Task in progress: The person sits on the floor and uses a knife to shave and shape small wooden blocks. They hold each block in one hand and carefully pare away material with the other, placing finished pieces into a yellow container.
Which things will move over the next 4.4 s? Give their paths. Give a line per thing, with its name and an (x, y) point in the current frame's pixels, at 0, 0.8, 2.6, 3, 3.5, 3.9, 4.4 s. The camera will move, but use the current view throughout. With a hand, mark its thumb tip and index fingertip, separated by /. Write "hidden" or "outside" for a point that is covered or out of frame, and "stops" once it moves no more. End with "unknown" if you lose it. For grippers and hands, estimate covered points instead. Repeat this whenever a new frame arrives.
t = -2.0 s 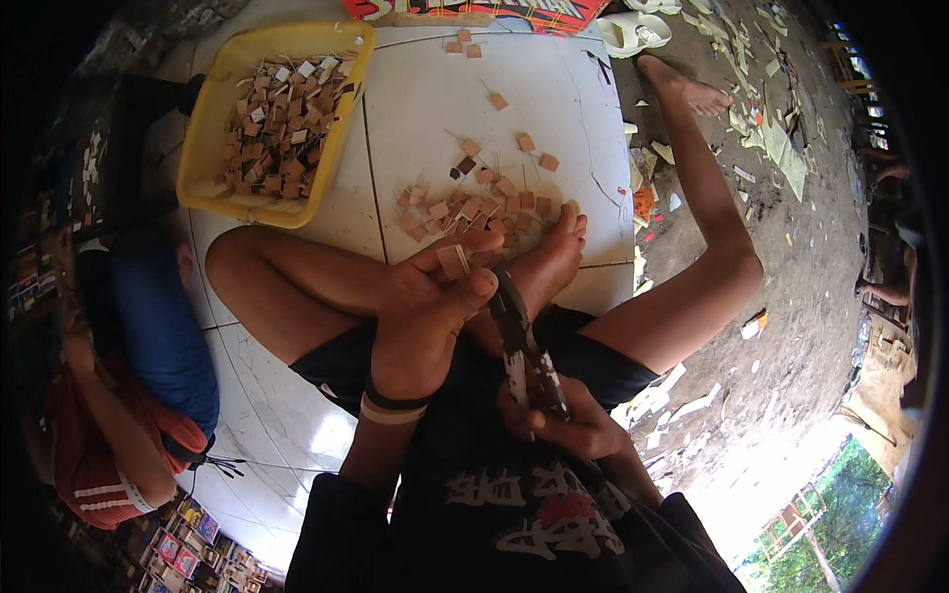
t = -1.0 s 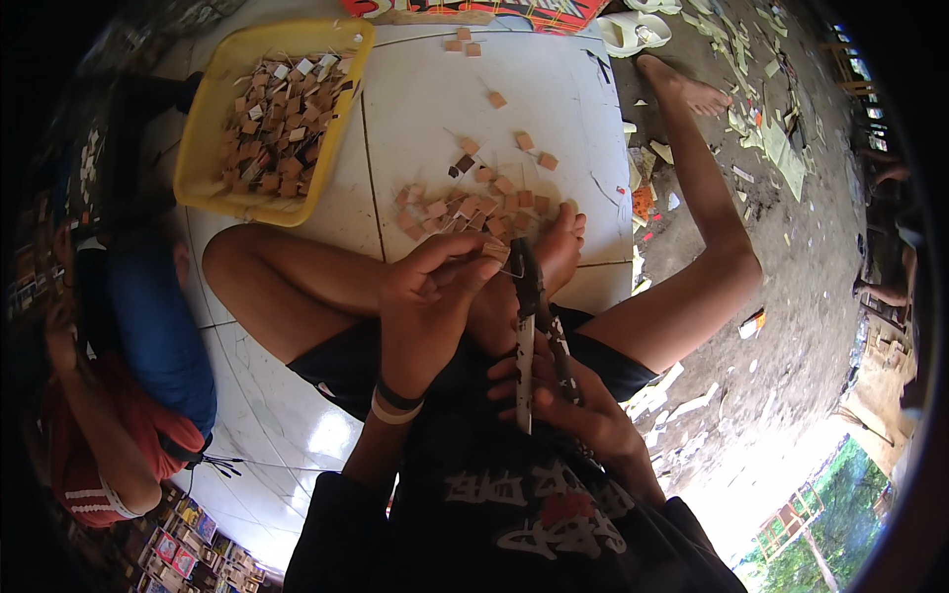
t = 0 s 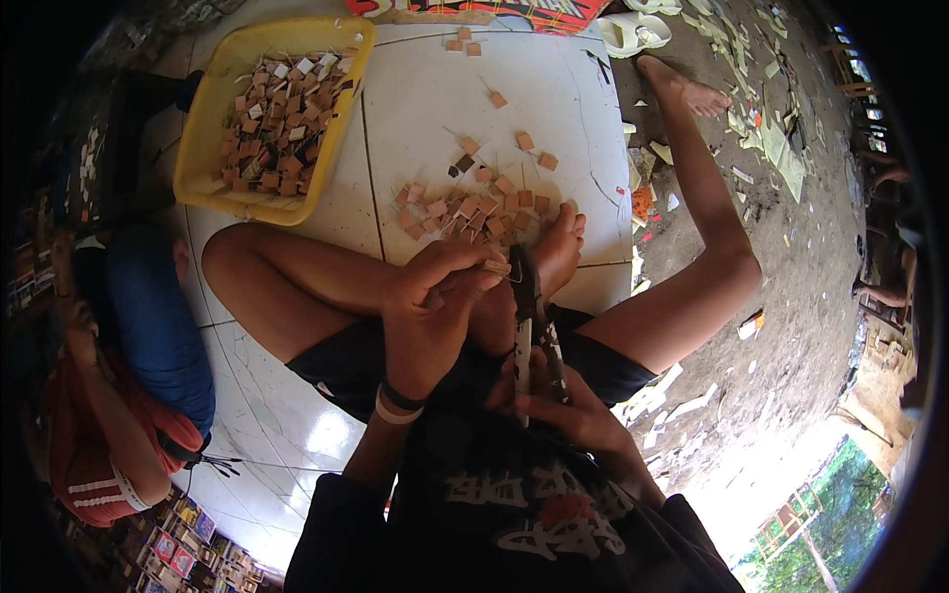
black and white pliers: (531, 323) (577, 287) (521, 298) (519, 299) (535, 304) (528, 312) (527, 323)
small wooden square with wire: hidden hidden (483, 244) (480, 246) (447, 224) (463, 233) (460, 241)
left hand: (490, 275)/(494, 251) (424, 193)/(415, 174) (476, 246)/(479, 228) (474, 249)/(476, 232) (448, 234)/(452, 209) (463, 243)/(463, 218) (492, 250)/(488, 214)
right hand: (519, 396)/(504, 375) (556, 327)/(556, 312) (536, 356)/(547, 287) (538, 359)/(548, 287) (534, 352)/(550, 283) (527, 362)/(538, 290) (521, 366)/(533, 302)

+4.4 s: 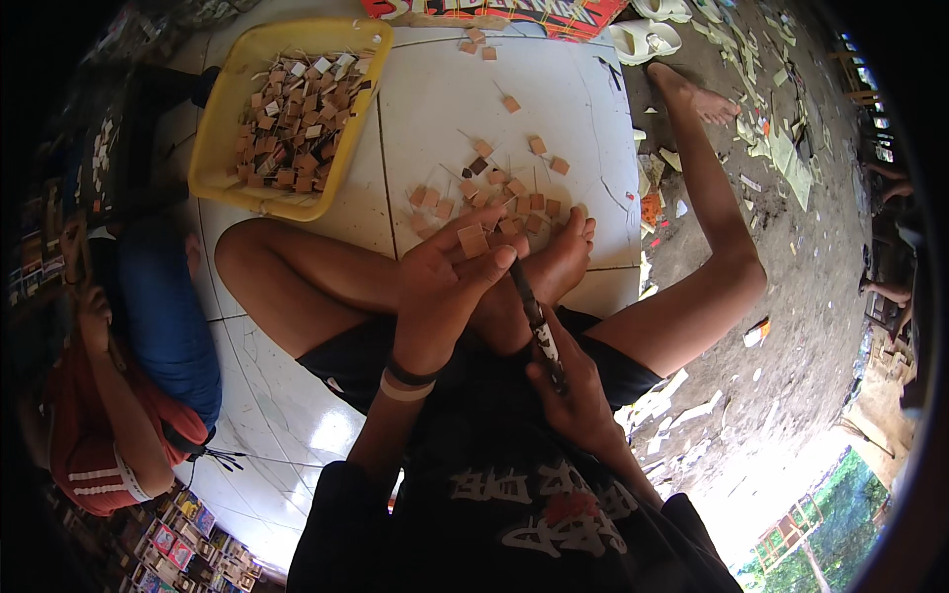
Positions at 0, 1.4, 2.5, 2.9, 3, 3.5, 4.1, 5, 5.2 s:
black and white pliers: (537, 323) (534, 331) (545, 325) (546, 325) (543, 325) (549, 317) (585, 301) (540, 298) (540, 302)
small wooden square with wire: (473, 240) (495, 243) (516, 258) (518, 259) (517, 261) (512, 261) (502, 156) (487, 50) (487, 50)
left hand: (505, 250)/(501, 215) (486, 237)/(495, 238) (517, 270)/(525, 248) (518, 272)/(524, 250) (517, 273)/(524, 252) (512, 269)/(518, 256) (451, 172)/(458, 146) (502, 228)/(499, 203) (506, 235)/(503, 210)
right hand: (530, 366)/(543, 303) (539, 402)/(511, 344) (549, 390)/(522, 346) (541, 395)/(517, 356) (538, 392)/(518, 357) (540, 364)/(551, 330) (566, 340)/(565, 322) (528, 359)/(530, 316) (527, 364)/(524, 323)

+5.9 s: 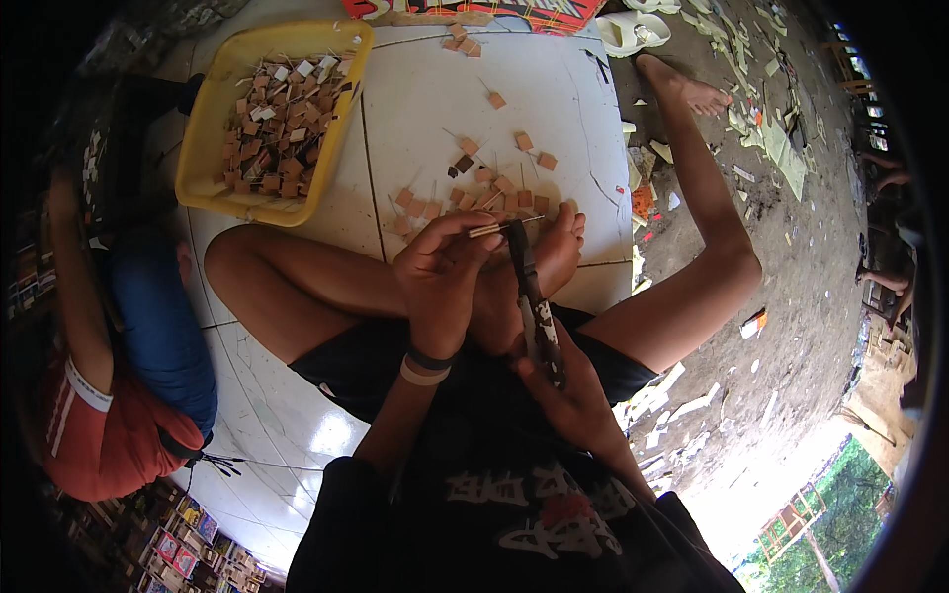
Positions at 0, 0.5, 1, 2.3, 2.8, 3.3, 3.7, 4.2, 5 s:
black and white pliers: (534, 301) (531, 301) (528, 294) (545, 310) (541, 312) (539, 316) (536, 328) (547, 315) (545, 321)
small wooden square with wire: (483, 230) (481, 230) (491, 234) (469, 229) (473, 233) (467, 239) (473, 239) (487, 235) (503, 257)
left hand: (494, 238)/(487, 214) (490, 239)/(483, 215) (490, 237)/(486, 215) (489, 242)/(485, 217) (499, 249)/(496, 233) (499, 247)/(503, 232) (499, 258)/(511, 240) (477, 244)/(479, 228) (501, 265)/(505, 242)
right hand: (520, 361)/(524, 314) (518, 371)/(515, 328) (536, 351)/(553, 280) (536, 356)/(556, 286) (530, 360)/(549, 292) (530, 361)/(550, 293) (541, 403)/(515, 388) (548, 365)/(530, 328) (543, 387)/(522, 338)

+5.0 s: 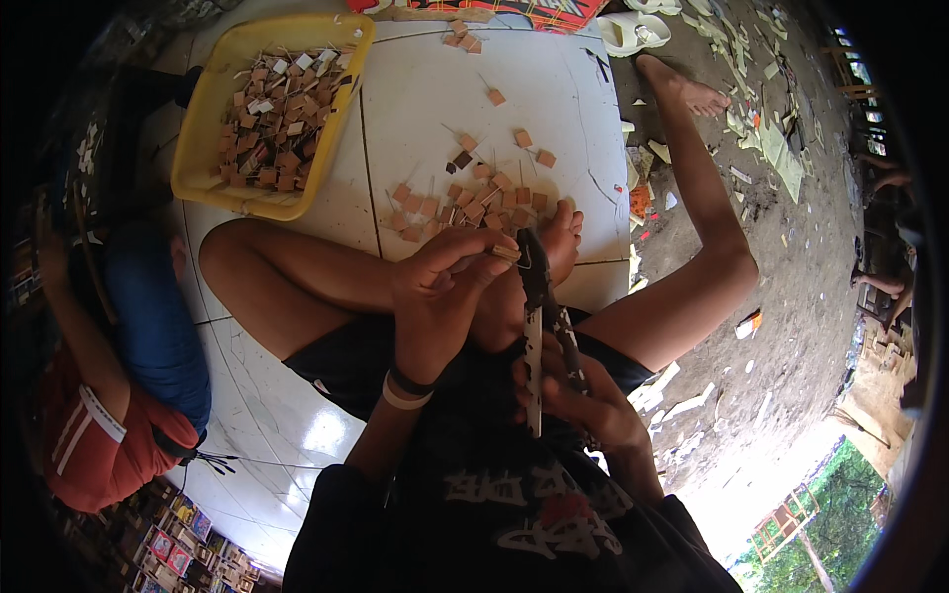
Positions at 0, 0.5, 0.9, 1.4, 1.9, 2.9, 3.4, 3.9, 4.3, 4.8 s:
black and white pliers: (543, 319) (552, 305) (584, 293) (554, 288) (529, 297) (522, 291) (539, 301) (536, 308) (534, 317) (534, 328)
small wooden square with wire: (506, 252) (520, 266) (463, 142) (409, 42) stops
small wooden square with wire: hidden hidden hidden hidden (475, 229) (488, 228) (462, 211) (470, 220) (469, 234) (497, 228)
left hand: (500, 261)/(505, 238) (511, 273)/(513, 256) (429, 197)/(415, 171) (421, 201)/(413, 183) (481, 233)/(477, 204) (484, 233)/(481, 219) (467, 222)/(461, 198) (474, 234)/(468, 207) (499, 242)/(496, 209) (488, 241)/(496, 225)
right hand: (541, 385)/(520, 336) (530, 349)/(535, 337) (564, 326)/(562, 307) (532, 338)/(534, 321) (519, 354)/(521, 314) (527, 347)/(542, 287) (534, 352)/(551, 283) (531, 358)/(544, 288) (529, 364)/(541, 295) (549, 396)/(512, 359)

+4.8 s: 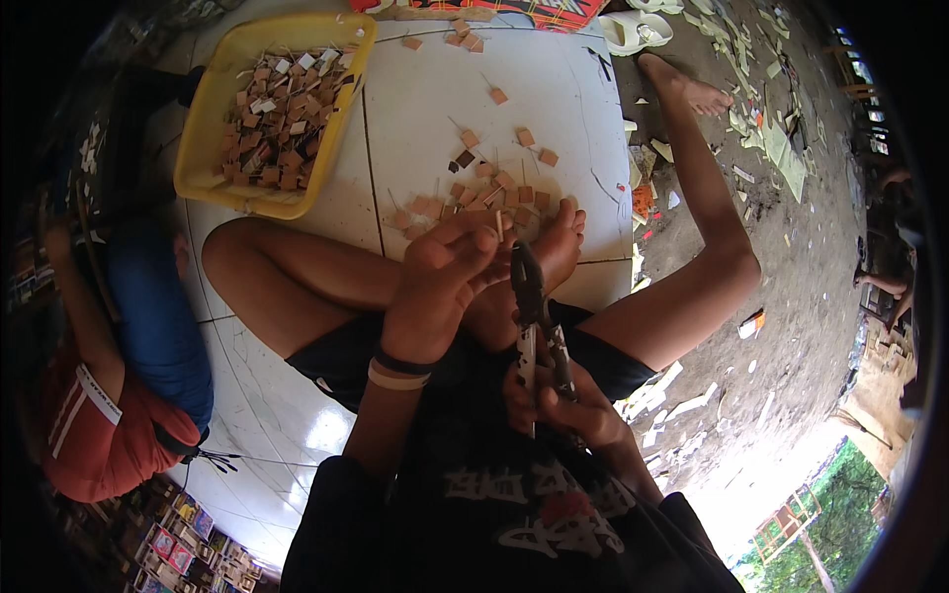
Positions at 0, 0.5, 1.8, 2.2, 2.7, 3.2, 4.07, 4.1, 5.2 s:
black and white pliers: (535, 326) (541, 310) (551, 301) (581, 288) (574, 292) (543, 288) (548, 289) (549, 289) (550, 299)
small wooden square with wire: (498, 225) (500, 231) (510, 252) (501, 141) (489, 42) stops
small wooden square with wire: (469, 138) (469, 138) (469, 138) (469, 138) (456, 131) (492, 206) (500, 219) (500, 219) (460, 201)
left hand: (489, 240)/(498, 223) (498, 243)/(494, 217) (507, 264)/(505, 241) (456, 156)/(459, 134) (463, 145)/(465, 121) (495, 217)/(485, 196) (507, 229)/(495, 207) (507, 228)/(495, 207) (469, 212)/(465, 189)
right hand: (551, 394)/(514, 357) (543, 376)/(526, 325) (536, 345)/(546, 330) (560, 328)/(560, 315) (553, 330)/(554, 313) (526, 342)/(530, 305) (531, 340)/(547, 288) (531, 341)/(546, 289) (538, 346)/(558, 278)

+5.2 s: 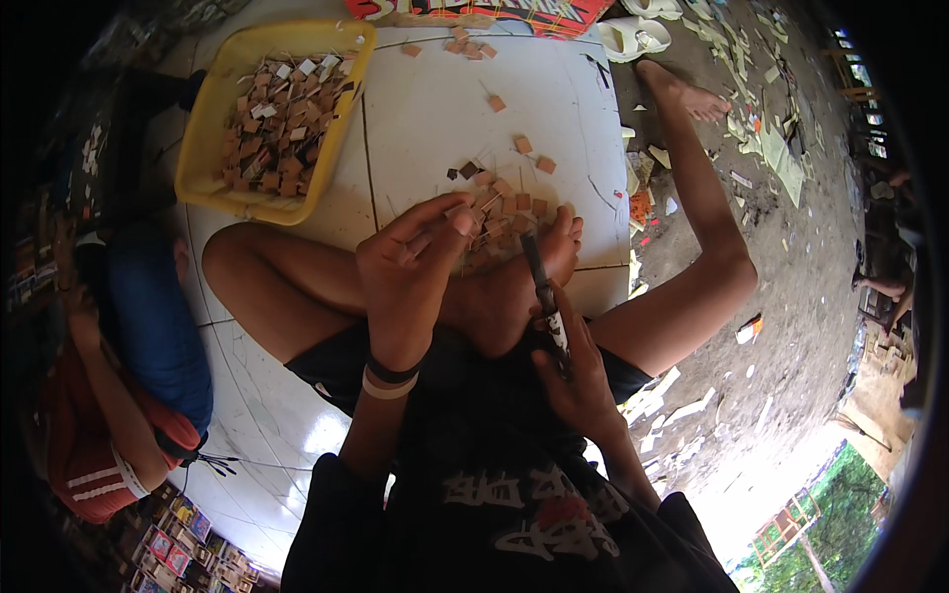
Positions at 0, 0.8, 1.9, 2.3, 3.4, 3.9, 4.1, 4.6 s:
black and white pliers: (547, 305) (531, 312) (541, 314) (540, 316) (554, 306) (576, 301) (570, 301) (544, 304)
small wooden square with wire: (458, 211) (473, 224) (487, 220) (505, 237) (509, 266) hidden hidden hidden
small wooden square with wire: hidden hidden hidden hidden hidden hidden (472, 215) (493, 238)
left hand: (467, 221)/(463, 197) (480, 236)/(473, 208) (485, 230)/(488, 222) (507, 247)/(502, 233) (507, 275)/(511, 254) (470, 209)/(464, 189) (475, 221)/(471, 204) (483, 247)/(492, 224)
right hand: (535, 352)/(555, 285) (523, 362)/(538, 295) (542, 356)/(520, 330) (547, 375)/(526, 324) (543, 347)/(554, 327) (555, 334)/(559, 316) (550, 340)/(553, 317) (531, 358)/(538, 311)

